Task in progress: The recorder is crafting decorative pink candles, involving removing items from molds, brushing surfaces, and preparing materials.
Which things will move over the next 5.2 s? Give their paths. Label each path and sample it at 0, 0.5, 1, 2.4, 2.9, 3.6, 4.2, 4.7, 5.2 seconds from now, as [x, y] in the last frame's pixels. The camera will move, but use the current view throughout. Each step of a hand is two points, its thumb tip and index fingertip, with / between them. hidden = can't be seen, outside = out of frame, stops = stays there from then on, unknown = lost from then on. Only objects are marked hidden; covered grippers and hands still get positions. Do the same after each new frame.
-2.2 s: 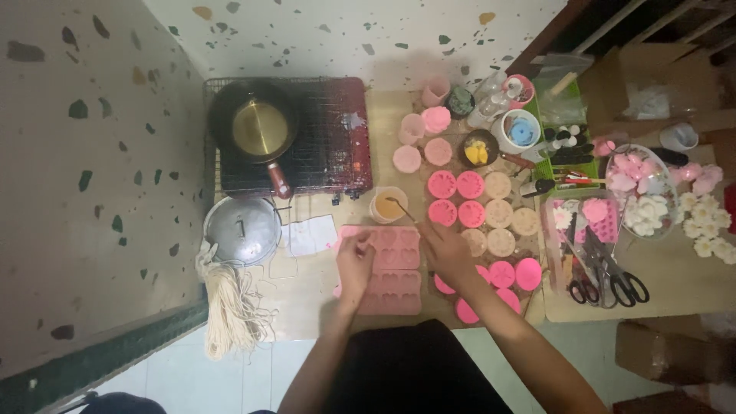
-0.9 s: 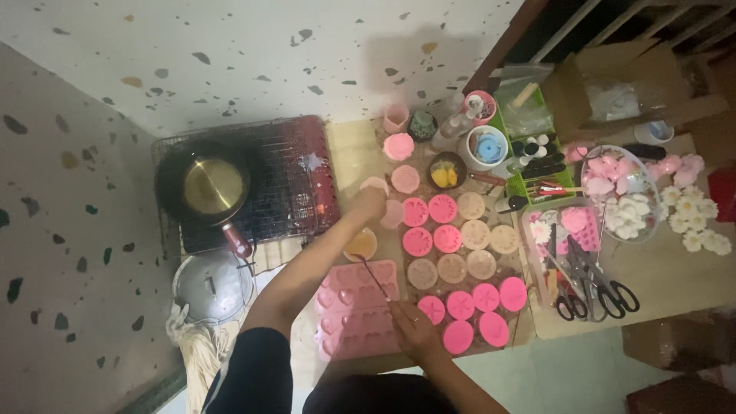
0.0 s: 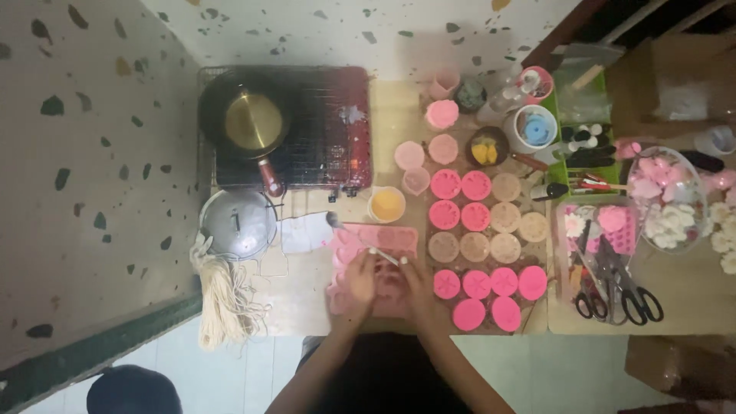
metal spoon: [359, 240] [345, 230] [306, 246] [320, 249] [321, 248] [322, 249] [323, 249] [318, 249] [345, 241]
clear cup of yellow wax: [386, 205] [383, 210] [385, 212] [449, 204] [447, 203] [446, 203] [450, 202] [421, 220] [380, 209]
left hand: [372, 254]/[384, 256] [352, 253]/[359, 256] [320, 273]/[330, 275] [324, 277]/[333, 282] [324, 276]/[333, 280] [325, 277]/[333, 282] [325, 278]/[333, 283] [322, 279]/[329, 281] [336, 271]/[341, 272]
right hand: [403, 263]/[394, 253] [373, 236]/[399, 223] [366, 218]/[396, 209] [429, 221]/[464, 206] [433, 224]/[466, 205] [434, 224]/[466, 204] [435, 222]/[467, 203] [399, 232]/[418, 209] [364, 222]/[386, 205]

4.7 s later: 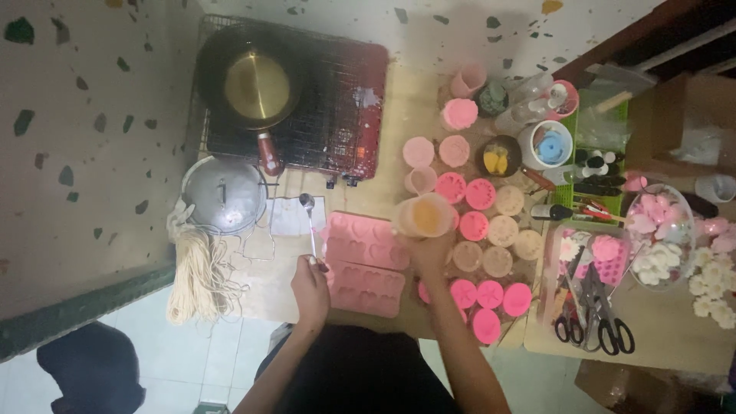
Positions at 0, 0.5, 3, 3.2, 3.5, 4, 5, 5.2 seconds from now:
metal spoon: [312, 228] [342, 224] [364, 197] stops
clear cup of yellow wax: [425, 216] [381, 195] [370, 188] stops
white paper tissue: [296, 216] [296, 216] [296, 216] [296, 216] [296, 216] [288, 211] [401, 313] [421, 346]
small orange dye bottle: hidden hidden hidden [627, 203] [582, 214] [505, 232] [398, 269] [415, 280]
black bottle cap: hidden hidden hidden hidden hidden [520, 232] [417, 269] [426, 277]
left hand: [312, 260]/[319, 263] [329, 256]/[334, 257] unknown
right hand: [401, 225]/[424, 204] [363, 206]/[389, 192] [635, 184]/[628, 184] [627, 213]/[628, 206] [613, 208]/[605, 213] [533, 228]/[532, 232] [430, 270]/[423, 259] [433, 276]/[431, 272]

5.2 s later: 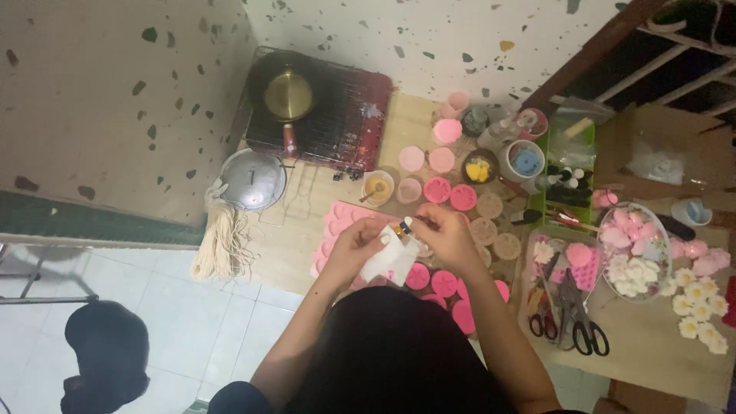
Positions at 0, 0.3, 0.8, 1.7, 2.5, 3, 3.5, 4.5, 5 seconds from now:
white paper tissue: [391, 259] [394, 252] [398, 244] [391, 195] [393, 195] stops
small orange dye bottle: [398, 230] [400, 232] [408, 226] [394, 185] hidden hidden hidden hidden hidden
black bottle cap: [406, 228] [405, 231] [416, 227] [500, 265] [516, 299] [521, 298] [529, 300] [532, 305] [532, 306]
left hand: [386, 242]/[389, 231] [391, 240]/[396, 224] [397, 232]/[396, 222] [402, 188]/[391, 179] [402, 188]/[398, 179] [398, 189]/[392, 176] [402, 189]/[394, 178] [403, 185]/[394, 174] [407, 185]/[396, 175]
right hand: [411, 226]/[411, 226] [413, 225]/[420, 237] [429, 233]/[429, 237] [500, 266]/[499, 256] [517, 302]/[514, 296] [523, 301]/[520, 297] [532, 306]/[530, 300] [535, 310]/[530, 306] [534, 312]/[532, 307]

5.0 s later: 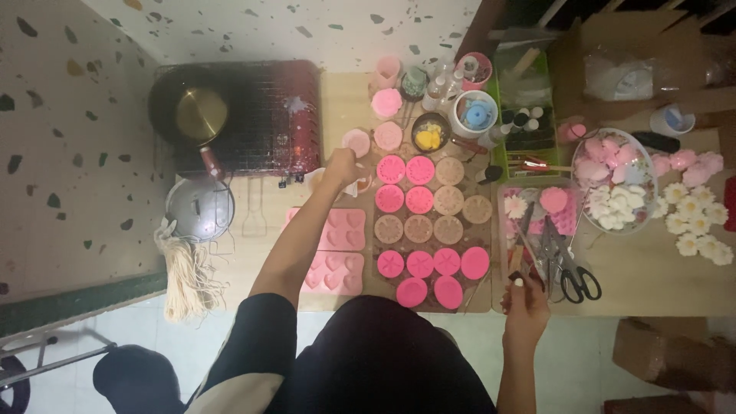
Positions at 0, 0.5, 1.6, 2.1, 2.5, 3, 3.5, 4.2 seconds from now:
white paper tissue: [353, 186] [351, 183] hidden hidden hidden hidden hidden [373, 180]
black bottle cap: [515, 276] [517, 278] [522, 281] [523, 279] [525, 280] [523, 277] [521, 281] [505, 288]
right hand: [517, 283]/[516, 276] [519, 283]/[520, 276] [522, 292]/[524, 283] [521, 292]/[525, 281] [527, 289]/[529, 278] [524, 288]/[527, 278] [521, 294]/[526, 281] [507, 300]/[511, 286]

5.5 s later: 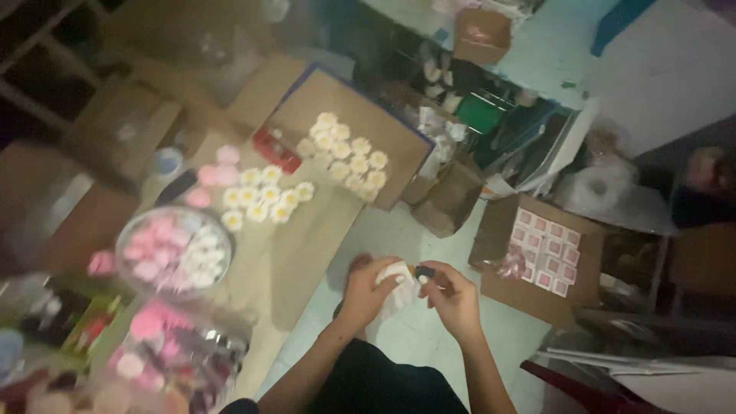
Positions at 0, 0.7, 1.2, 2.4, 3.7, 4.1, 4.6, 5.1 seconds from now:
white paper tissue: [397, 287] [475, 130] [555, 170] [522, 183] [307, 326] outside [47, 401] [4, 371]
small orange dye bottle: hidden hidden hidden hidden [326, 260] [347, 173] [153, 181] [13, 131]
left hand: [398, 277]/[397, 259] [464, 114]/[469, 116] [540, 165]/[544, 163] [531, 182]/[528, 175] [330, 308]/[278, 294] outside outside/[10, 391] outside
right hand: [424, 284]/[424, 266] [547, 139]/[545, 141] [551, 169]/[546, 171] outside [353, 245]/[353, 243] [311, 201]/[304, 200] [182, 130]/[162, 143] [61, 89]/[49, 100]

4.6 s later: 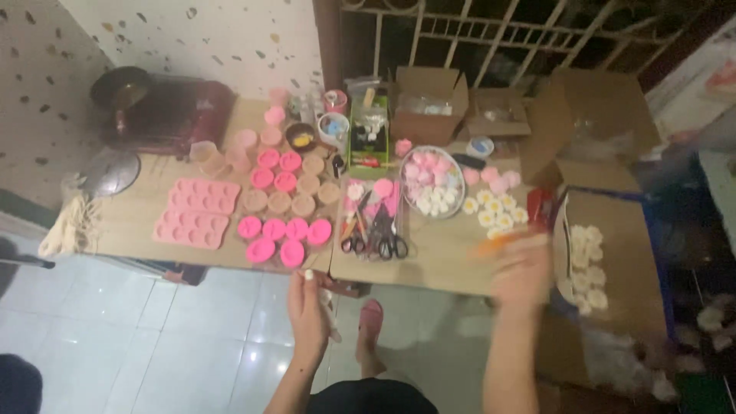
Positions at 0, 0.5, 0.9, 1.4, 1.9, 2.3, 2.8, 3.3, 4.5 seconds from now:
white paper tissue: [329, 313] [341, 275] [350, 245] [361, 207] [349, 211] [356, 227] [334, 213] [382, 239] hidden
small orange dye bottle: [492, 246] [471, 155] [381, 176] [376, 164] [369, 170] [354, 188] [351, 175] [413, 205] [472, 255]
black bottle cap: hidden hidden [396, 172] [390, 150] [406, 141] [370, 171] [335, 200] hidden hidden
large black-handled scissors: [388, 237] [388, 237] [388, 237] [388, 237] [388, 237] [388, 237] [391, 257] [433, 260] [465, 357]
left hand: [310, 275]/[325, 284] [340, 180]/[348, 189] [379, 183]/[375, 163] [367, 163]/[373, 169] [357, 173]/[369, 172] [346, 197]/[354, 197] [339, 174]/[353, 176] [424, 223]/[425, 207] [480, 275]/[478, 261]
right hand: [557, 243]/[534, 236] [528, 161]/[514, 160] [401, 159]/[400, 175] [399, 155]/[399, 131] [400, 154]/[396, 132] [363, 209]/[359, 198] [393, 267]/[401, 271] [402, 278]/[434, 272] [449, 341]/[457, 359]

